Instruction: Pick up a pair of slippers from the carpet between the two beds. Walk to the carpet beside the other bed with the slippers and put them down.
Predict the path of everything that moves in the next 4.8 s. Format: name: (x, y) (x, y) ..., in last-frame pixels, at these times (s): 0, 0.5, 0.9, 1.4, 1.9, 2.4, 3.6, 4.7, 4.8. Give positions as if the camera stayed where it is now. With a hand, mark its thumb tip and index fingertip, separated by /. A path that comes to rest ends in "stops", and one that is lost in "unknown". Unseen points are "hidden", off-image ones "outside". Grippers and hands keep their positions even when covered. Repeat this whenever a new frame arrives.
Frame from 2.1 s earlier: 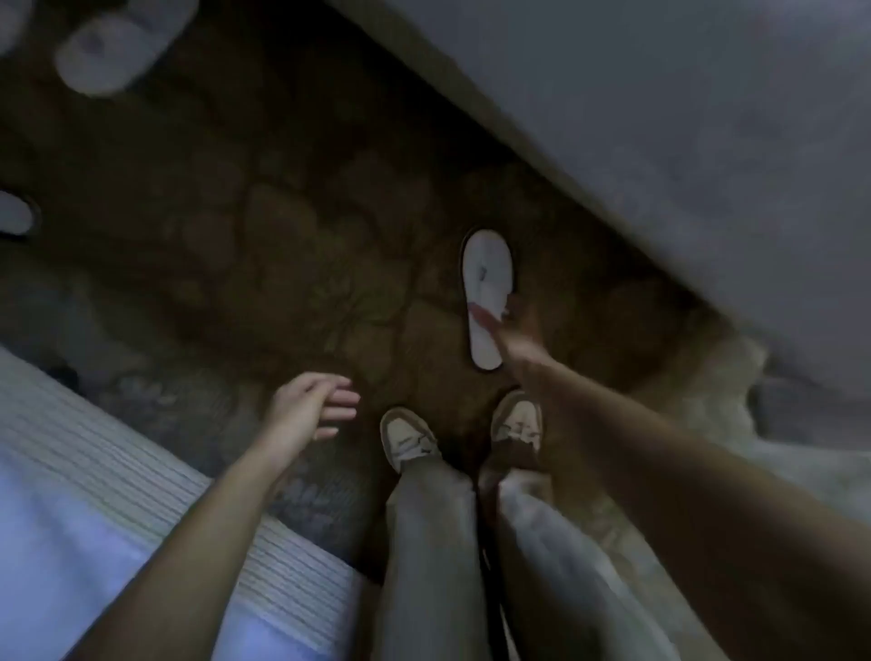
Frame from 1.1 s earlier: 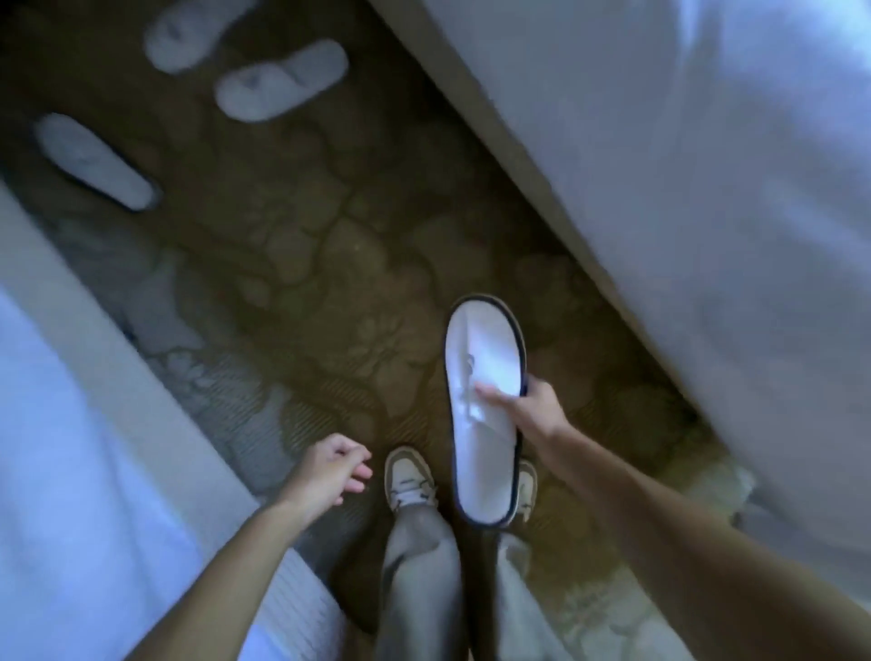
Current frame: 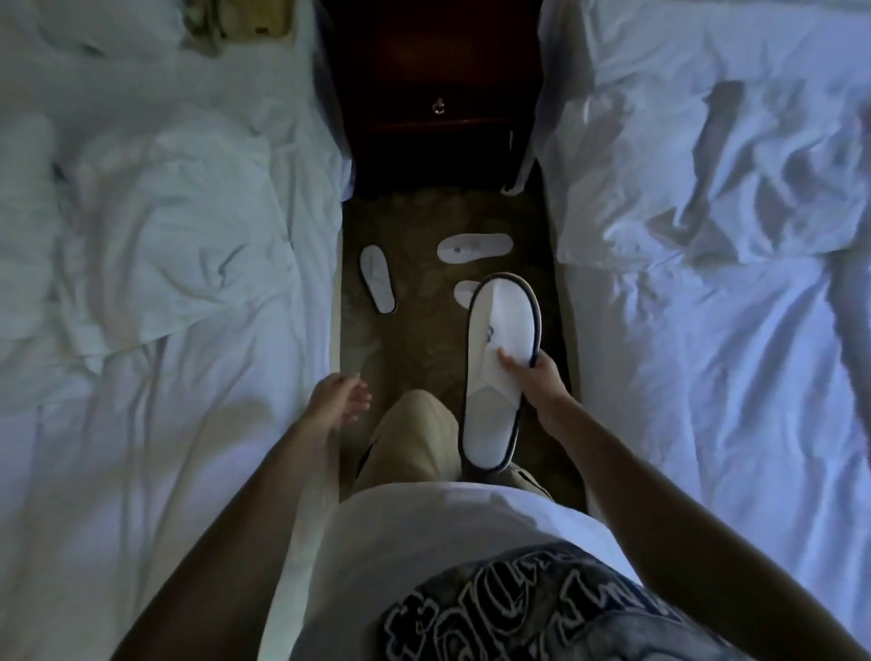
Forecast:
dark-trimmed white slipper with logo: (498, 371) (430, 253) (430, 267) (433, 275) (441, 260) (500, 201) outside outside outside
dark-trimmed plain white slipper: (377, 279) (377, 279) (377, 279) (377, 279) (389, 267) (433, 180) outside outside outside
left hand: (359, 378)/(365, 391) (345, 238)/(348, 258) (377, 244)/(364, 260) (390, 269)/(364, 275) (399, 250)/(384, 253) (443, 154)/(436, 161) outside outside outside
right hand: (496, 353)/(505, 355) (424, 235)/(437, 248) (425, 254)/(439, 259) (428, 268)/(439, 272) (440, 249)/(450, 256) (510, 183)/(514, 202) outside outside outside

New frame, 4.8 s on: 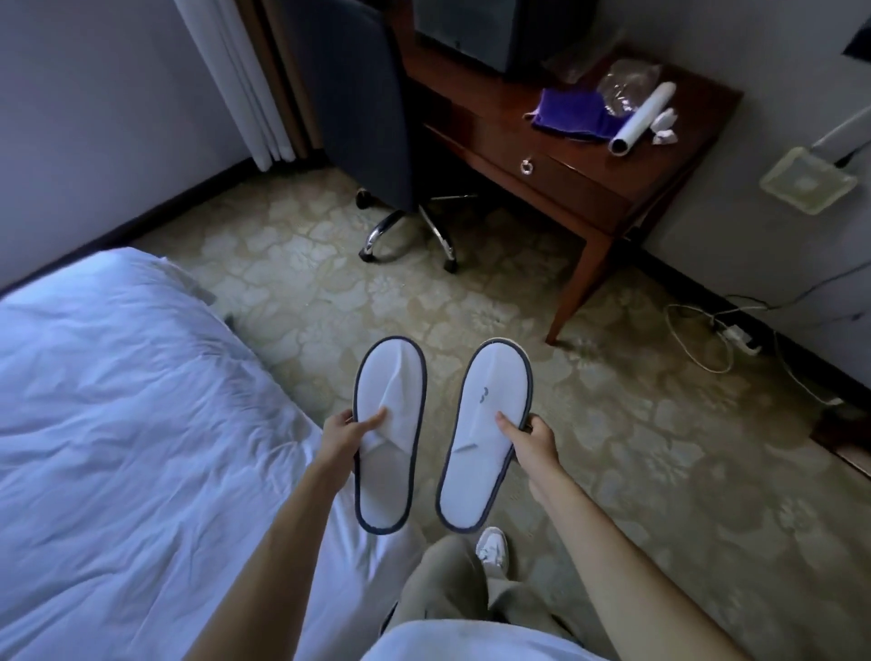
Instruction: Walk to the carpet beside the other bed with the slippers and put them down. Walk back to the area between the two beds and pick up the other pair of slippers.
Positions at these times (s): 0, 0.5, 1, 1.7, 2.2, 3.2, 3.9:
dark-trimmed white slipper with logo: (485, 433) (418, 346) (357, 347) (361, 389) (361, 392) stops
dark-trimmed plain white slipper: (388, 433) (325, 339) (308, 325) (346, 379) (349, 380) (342, 374) (342, 374)
left hand: (391, 415)/(385, 419) (326, 316)/(315, 330) (303, 317)/(297, 312) (346, 373)/(341, 368) (343, 376)/(336, 373) (342, 344)/(342, 349) (337, 426)/(344, 424)
right hand: (497, 415)/(504, 418) (429, 338)/(440, 348) (369, 355)/(374, 361) (365, 398)/(370, 402) (364, 401)/(372, 408) (395, 348)/(394, 351) (498, 369)/(502, 373)

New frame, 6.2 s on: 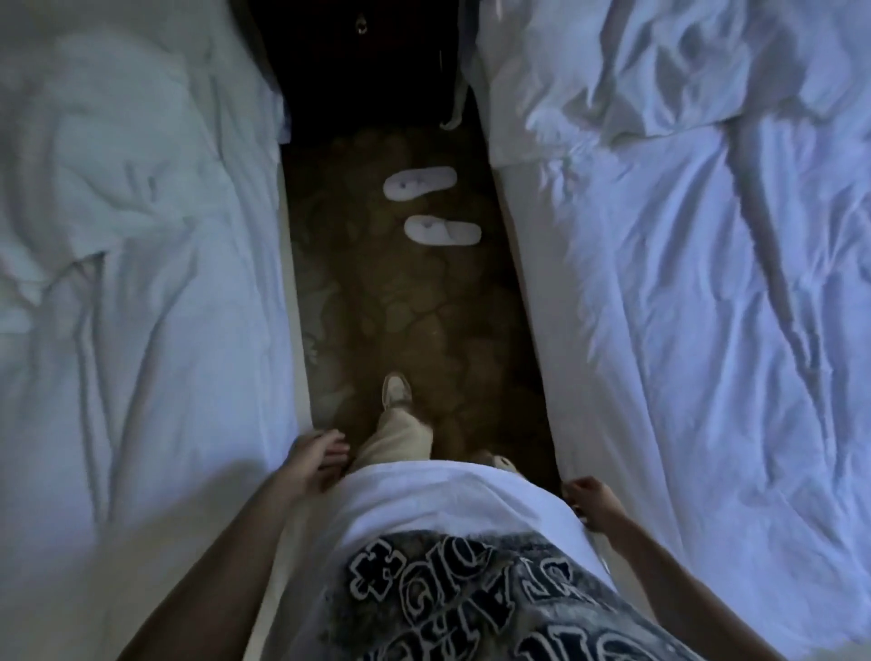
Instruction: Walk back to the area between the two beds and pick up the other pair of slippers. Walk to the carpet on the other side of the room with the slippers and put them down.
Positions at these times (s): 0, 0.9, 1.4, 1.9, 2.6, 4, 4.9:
all-white slipper with round logo: (419, 181) (419, 181) (419, 181) (419, 181) (421, 189) (301, 112) (371, 638)
all-white slipper with looped logo: (442, 230) (442, 230) (442, 230) (442, 230) (423, 219) (261, 182) outside
left hand: (343, 432)/(348, 440) (325, 195)/(337, 209) (382, 180)/(387, 190) (419, 209)/(419, 245) (418, 210)/(419, 229) (240, 181)/(240, 210) outside
right hand: (565, 490)/(570, 507) (468, 115)/(467, 112) (406, 130)/(421, 133) (417, 184)/(423, 169) (411, 187)/(417, 173) (257, 99)/(272, 112) outside/(329, 651)

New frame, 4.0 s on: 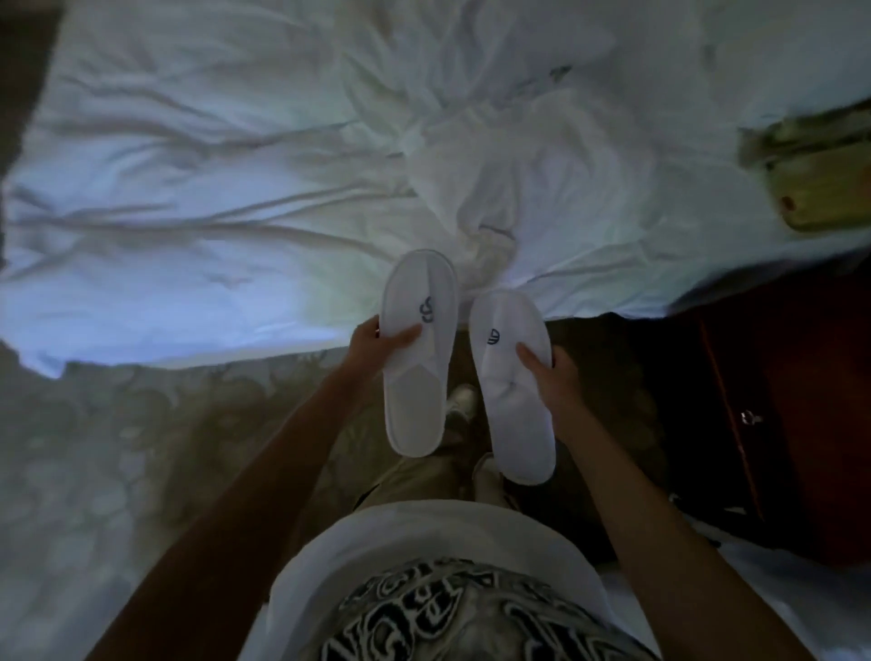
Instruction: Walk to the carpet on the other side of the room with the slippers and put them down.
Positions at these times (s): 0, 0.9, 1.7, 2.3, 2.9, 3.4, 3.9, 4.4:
all-white slipper with round logo: (513, 386) (13, 456) outside outside outside (125, 234) (140, 239) (145, 241)
all-white slipper with looped logo: (418, 352) outside outside outside outside (125, 258) (133, 263) (145, 267)
left hand: (420, 331)/(411, 326) outside outside outside outside (122, 262)/(129, 272) (129, 263)/(134, 280) (142, 271)/(134, 295)
right hand: (515, 344)/(525, 351) outside/(8, 422) outside outside outside (115, 232)/(120, 228) (129, 236)/(136, 229) (140, 241)/(140, 229)

